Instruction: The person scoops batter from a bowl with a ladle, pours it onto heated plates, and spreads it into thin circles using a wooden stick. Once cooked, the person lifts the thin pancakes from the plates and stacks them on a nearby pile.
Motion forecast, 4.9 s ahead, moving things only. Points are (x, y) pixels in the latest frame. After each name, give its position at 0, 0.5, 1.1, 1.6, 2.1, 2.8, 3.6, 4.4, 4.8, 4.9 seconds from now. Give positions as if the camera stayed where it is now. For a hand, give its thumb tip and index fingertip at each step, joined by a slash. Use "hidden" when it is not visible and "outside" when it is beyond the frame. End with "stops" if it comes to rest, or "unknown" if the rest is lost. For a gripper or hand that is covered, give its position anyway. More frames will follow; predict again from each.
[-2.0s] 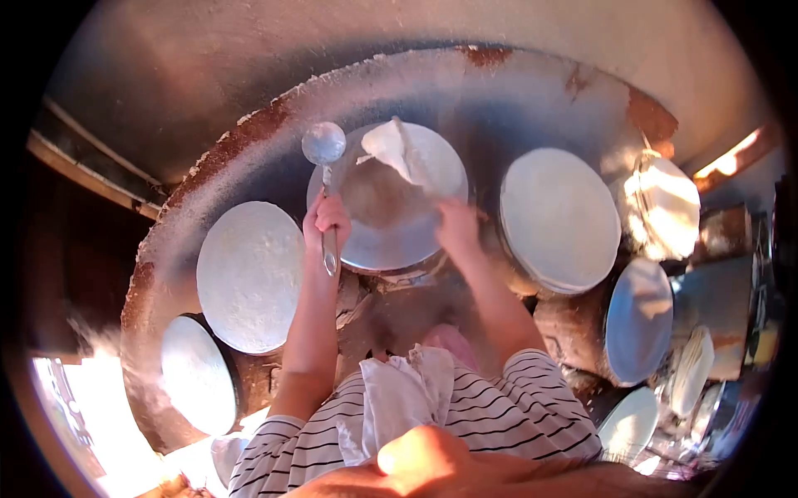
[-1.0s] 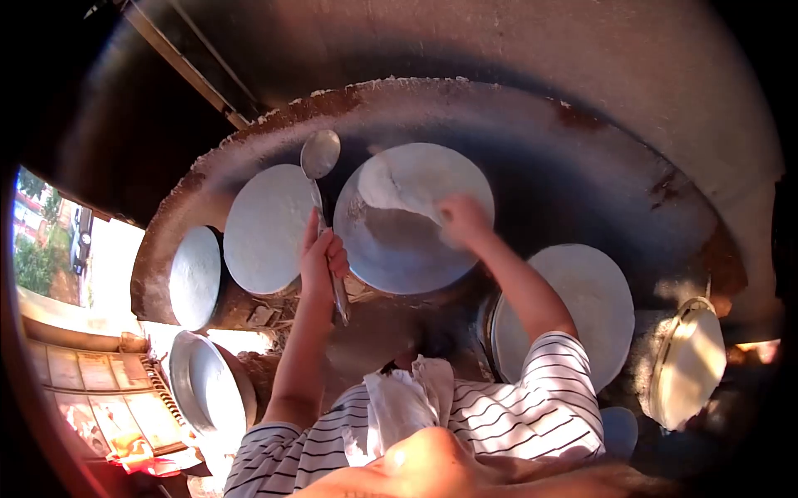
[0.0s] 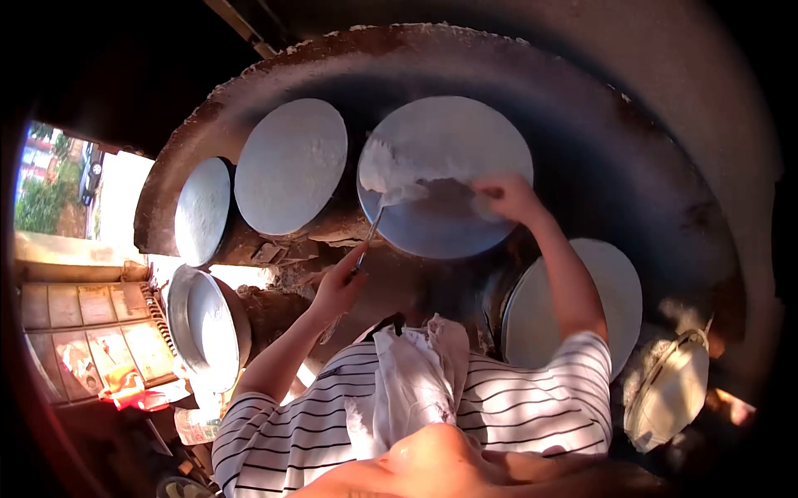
metal ladle: (377, 222) (355, 244) (251, 191) (222, 209) (267, 215) (429, 232) (381, 197) (214, 264) (184, 328) (211, 326)
flat wooden spreading stick: (436, 183) (442, 215) (337, 196) (383, 246) (441, 257) (482, 238) (450, 242) (385, 260) (358, 326) (344, 350)
left hand: (362, 281)/(362, 248) (351, 285)/(351, 253) (253, 234)/(253, 193) (225, 253)/(225, 213) (265, 258)/(267, 216) (402, 260)/(420, 216) (376, 201)/(380, 189) (204, 275)/(203, 297) (185, 323)/(185, 332) (204, 324)/(206, 326)
right hand: (487, 210)/(476, 200) (515, 246)/(502, 231) (342, 239)/(351, 227) (350, 262)/(364, 255) (433, 291)/(442, 278) (467, 298)/(480, 278) (459, 296)/(467, 277) (413, 302)/(421, 288) (362, 395)/(371, 381) (340, 406)/(352, 392)

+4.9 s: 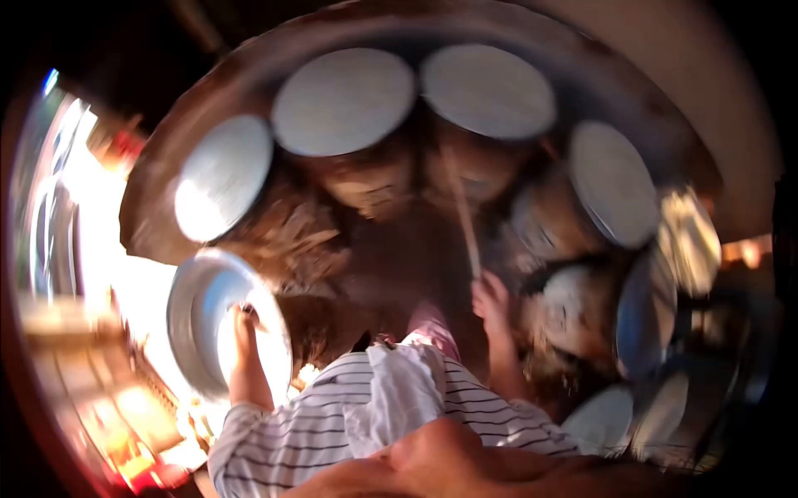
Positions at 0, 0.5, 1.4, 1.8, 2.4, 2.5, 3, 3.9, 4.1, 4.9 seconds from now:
flat wooden spreading stick: (465, 224) (643, 427) (707, 303) (720, 239) (648, 155) (650, 150) (627, 116) (741, 396) (705, 463) (667, 447)
thin round pancake: (598, 421) (598, 421) (635, 437) (655, 225) (597, 169) (599, 168) (615, 149) (724, 347) (719, 396) (671, 394)
thin round pancake: (614, 182) (614, 182) (614, 182) hidden hidden hidden (610, 149) (721, 346) (714, 396) hidden
left hand: (232, 307)/(235, 307) (548, 331)/(553, 324) (663, 389)/(663, 385) (652, 159)/(647, 158) (588, 113)/(587, 107) (597, 119)/(599, 112) (606, 109)/(608, 107) (749, 323)/(748, 317) (726, 376)/(728, 379) (692, 356)/(699, 363)
right hand: (474, 296)/(478, 278) (602, 448)/(603, 451) (620, 486)/(618, 493) (689, 274)/(691, 280) (640, 194)/(645, 197) (642, 192)/(647, 194) (650, 178)/(655, 174) (713, 401)/(713, 405) (692, 449)/(693, 449) (655, 429)/(650, 432)

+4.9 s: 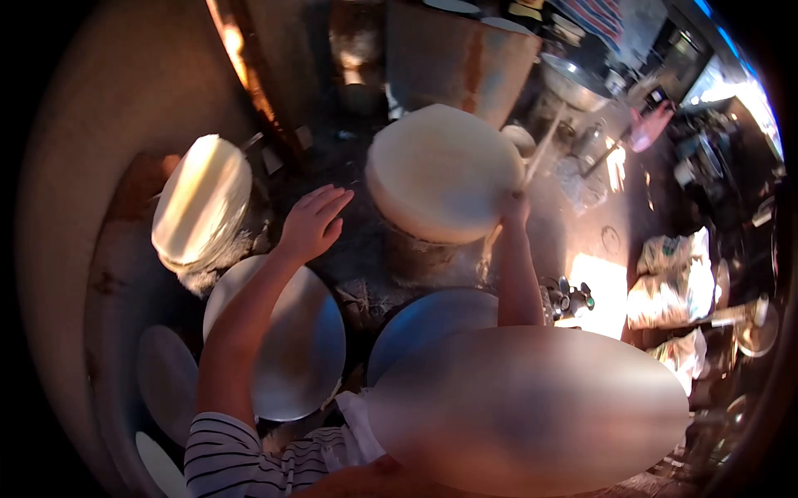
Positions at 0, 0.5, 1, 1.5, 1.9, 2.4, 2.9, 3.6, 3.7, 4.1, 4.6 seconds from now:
metal ladle: hidden hidden outside outside outside hidden hidden hidden hidden hidden (167, 448)
flat wooden spreading stick: (541, 149) (418, 173) outside outside outside hidden hidden hidden hidden outside (209, 418)
thin round pancake: (444, 171) (418, 177) stops
left hand: (336, 221)/(350, 198) (243, 483)/(226, 472) outside outside outside unknown
right hand: (504, 190)/(508, 195) (400, 275)/(413, 285) outside outside outside unknown

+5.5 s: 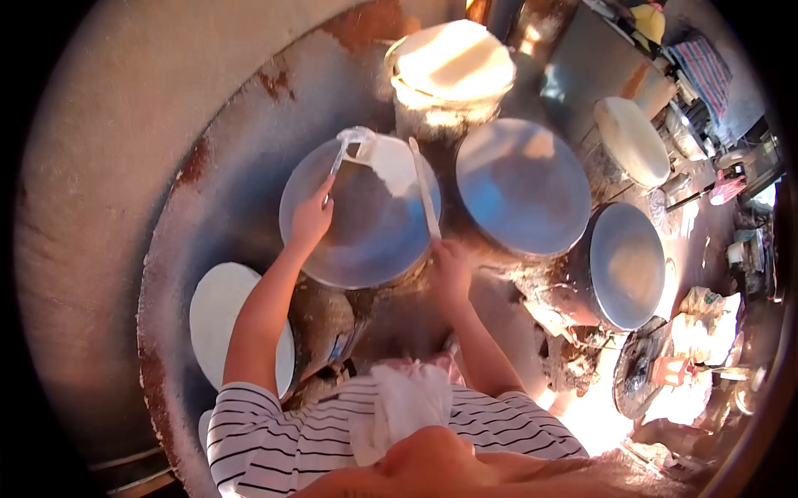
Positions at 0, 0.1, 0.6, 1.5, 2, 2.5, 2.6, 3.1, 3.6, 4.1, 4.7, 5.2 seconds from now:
metal ladle: (338, 164) (333, 166) (301, 195) (324, 234) (374, 279) (406, 263) (406, 259) (318, 323) (327, 251) (264, 411) (253, 417) (317, 305)
flat wooden spreading stick: (425, 195) (406, 196) (409, 173) (367, 167) (352, 186) (334, 151) (326, 196) (382, 207) (396, 217) (345, 312) (404, 308) (432, 281)
left hand: (332, 200)/(331, 174) (327, 205)/(327, 179) (306, 217)/(302, 199) (334, 264)/(333, 251) (406, 304)/(378, 291) (433, 307)/(409, 285) (434, 304)/(409, 284) (344, 341)/(323, 325) (330, 284)/(356, 304) (308, 425)/(263, 401) (302, 439)/(261, 415) (359, 338)/(320, 304)
right hand: (432, 259)/(428, 240) (417, 252)/(411, 234) (422, 233)/(414, 214) (417, 172)/(399, 168) (415, 170)/(396, 172) (389, 154)/(374, 158) (385, 170)/(368, 175) (428, 165)/(411, 172) (465, 195)/(449, 197) (358, 332)/(357, 317) (430, 337)/(426, 324) (466, 288)/(456, 279)

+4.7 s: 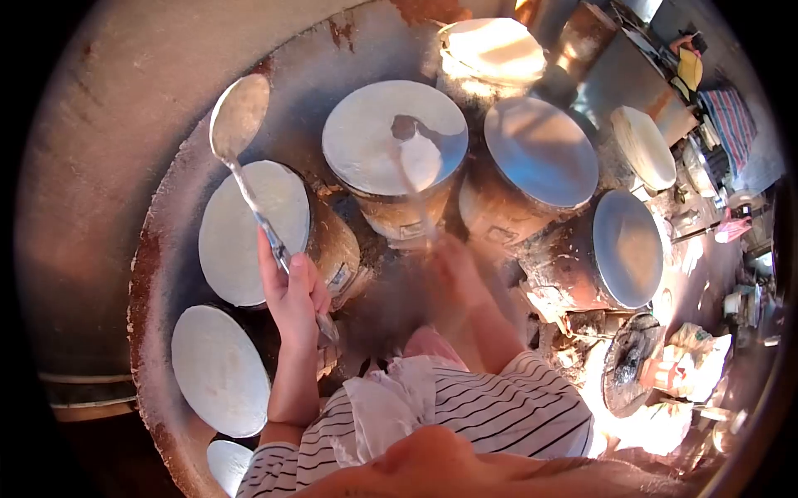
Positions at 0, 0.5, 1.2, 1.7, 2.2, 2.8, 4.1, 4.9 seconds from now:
metal ladle: (258, 214) (360, 133) (429, 88) (380, 107) (379, 124) (336, 111) (569, 137) (529, 110)
flat wooden spreading stick: (418, 205) (445, 196) (465, 125) (437, 139) (432, 142) (426, 147) (599, 169) (575, 156)
left hand: (297, 253)/(264, 223) (387, 165)/(359, 140) (429, 107)/(423, 93) (373, 110)/(377, 115) (388, 130)/(383, 134) (331, 112)/(328, 123) (573, 143)/(573, 131) (532, 125)/(527, 109)
right hand: (437, 237)/(434, 228) (475, 207)/(466, 201) (477, 171)/(476, 152) (466, 168)/(458, 151) (458, 198)/(455, 189) (450, 178)/(446, 170) (587, 202)/(590, 191) (570, 187)/(570, 178)

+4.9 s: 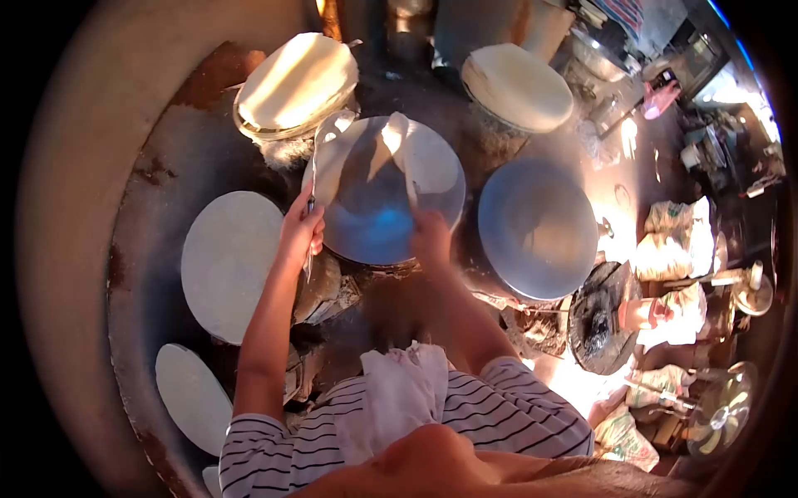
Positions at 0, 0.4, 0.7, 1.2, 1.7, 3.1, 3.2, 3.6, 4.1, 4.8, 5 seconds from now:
metal ladle: (313, 187) (303, 197) (324, 211) (329, 226) (318, 215) (327, 298) (299, 295) (246, 358) (258, 345) (404, 247) (393, 237)
flat wooden spreading stick: (410, 184) (408, 174) (412, 163) (399, 140) (365, 178) (461, 247) (412, 269) (373, 281) (415, 277) (440, 170) (466, 169)
left hand: (322, 208)/(314, 183) (319, 222)/(301, 198) (348, 230)/(321, 209) (364, 243)/(323, 227) (357, 247)/(316, 229) (364, 338)/(329, 309) (342, 341)/(303, 310) (281, 386)/(248, 350) (293, 377)/(260, 343) (428, 280)/(399, 247) (421, 262)/(392, 229)
right hand: (420, 228)/(417, 215) (431, 212)/(423, 203) (444, 186)/(434, 180) (438, 172)/(428, 167) (428, 179)/(420, 177) (497, 266)/(489, 256) (437, 294)/(430, 276) (381, 321)/(383, 310) (430, 321)/(426, 308) (468, 208)/(465, 195) (481, 217)/(476, 203)

